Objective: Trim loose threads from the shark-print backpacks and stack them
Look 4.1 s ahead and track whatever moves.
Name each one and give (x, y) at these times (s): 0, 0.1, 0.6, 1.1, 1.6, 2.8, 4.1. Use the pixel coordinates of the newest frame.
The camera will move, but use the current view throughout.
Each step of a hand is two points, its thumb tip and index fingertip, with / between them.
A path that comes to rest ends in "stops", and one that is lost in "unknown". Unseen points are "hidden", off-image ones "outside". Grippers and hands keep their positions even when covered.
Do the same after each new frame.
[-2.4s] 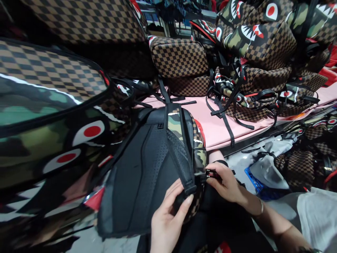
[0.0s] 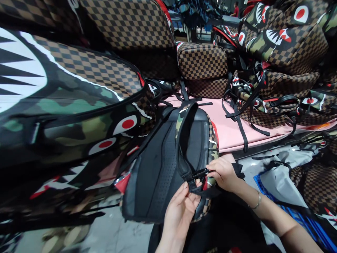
thread snips with red ribbon: (203, 172) (202, 172) (200, 175) (199, 175) (203, 184) (210, 181) (210, 181)
right hand: (209, 173)/(206, 170) (208, 173)/(205, 170) (204, 179)/(202, 173) (205, 176)/(203, 174) (197, 187)/(197, 185) (210, 185)/(211, 184) (210, 185)/(211, 183)

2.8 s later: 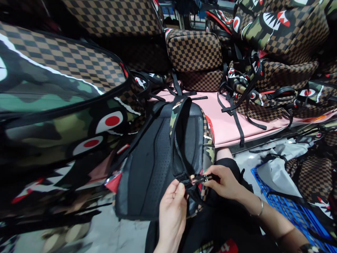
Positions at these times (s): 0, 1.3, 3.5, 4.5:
thread snips with red ribbon: (203, 179) (203, 179) (201, 180) (197, 190)
left hand: (187, 183)/(185, 178) (188, 184)/(187, 178) (162, 202)/(166, 198) (191, 197)/(193, 199)
right hand: (203, 182)/(205, 181) (203, 182)/(205, 181) (204, 187)/(202, 180) (201, 199)/(200, 191)

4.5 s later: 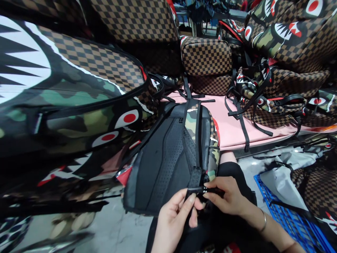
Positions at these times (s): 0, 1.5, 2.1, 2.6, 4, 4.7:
shark-print checkered and camo backpack: (174, 158) (174, 159) (174, 159) (182, 155) (186, 141) (188, 140)
thread snips with red ribbon: (203, 190) (207, 187) (208, 185) (223, 148) (214, 120) (215, 122)
left hand: (197, 195)/(199, 198) (195, 196)/(194, 189) (195, 195)/(194, 188) (172, 155)/(165, 143) (205, 116)/(204, 119) (209, 113)/(208, 115)
right hand: (206, 198)/(205, 191) (212, 195)/(209, 185) (214, 191)/(209, 186) (227, 151)/(225, 153) (216, 122)/(215, 121) (216, 125)/(216, 123)

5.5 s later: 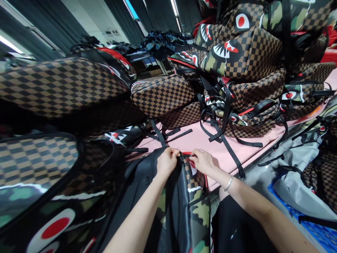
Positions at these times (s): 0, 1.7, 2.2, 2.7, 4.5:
shark-print checkered and camo backpack: (161, 207) (148, 229) (175, 234) hidden (149, 192)
thread snips with red ribbon: (189, 155) (201, 176) (233, 171) (179, 247) (212, 205)
right hand: (192, 158)/(191, 156) (200, 181)/(196, 174) (223, 175)/(218, 159) outside (215, 202)/(208, 192)

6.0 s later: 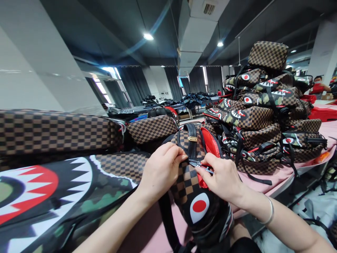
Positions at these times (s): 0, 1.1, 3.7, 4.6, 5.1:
shark-print checkered and camo backpack: (200, 186) (198, 182) (192, 186) (193, 187) (191, 188)
thread snips with red ribbon: (201, 167) (233, 158) (211, 143) (215, 149) (213, 153)
right hand: (198, 168)/(201, 167) (225, 161)/(229, 149) (205, 145)/(204, 140) (216, 147)/(215, 147) (216, 157)/(215, 156)

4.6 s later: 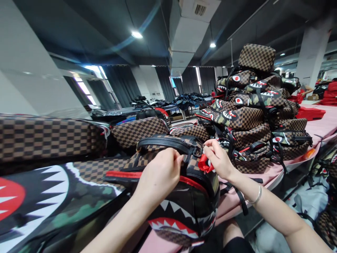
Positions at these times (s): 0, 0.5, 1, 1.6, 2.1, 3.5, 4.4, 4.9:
shark-print checkered and camo backpack: (179, 191) (177, 193) (178, 193) (169, 196) (168, 195) (166, 201) (177, 183) (179, 179)
thread snips with red ribbon: (203, 151) (201, 155) (199, 157) (210, 160) (204, 170) (190, 172) (241, 183) (225, 222)
left hand: (182, 155)/(180, 162) (188, 160)/(185, 167) (184, 153)/(181, 159) (163, 181)/(162, 193) (177, 160)/(179, 160) (170, 169)/(169, 176) unknown
right hand: (203, 149)/(204, 149) (204, 159)/(203, 158) (200, 161)/(202, 159) (208, 159)/(207, 156) (193, 177)/(199, 168) (188, 175)/(189, 174) (237, 182)/(231, 185) (221, 198)/(222, 188)

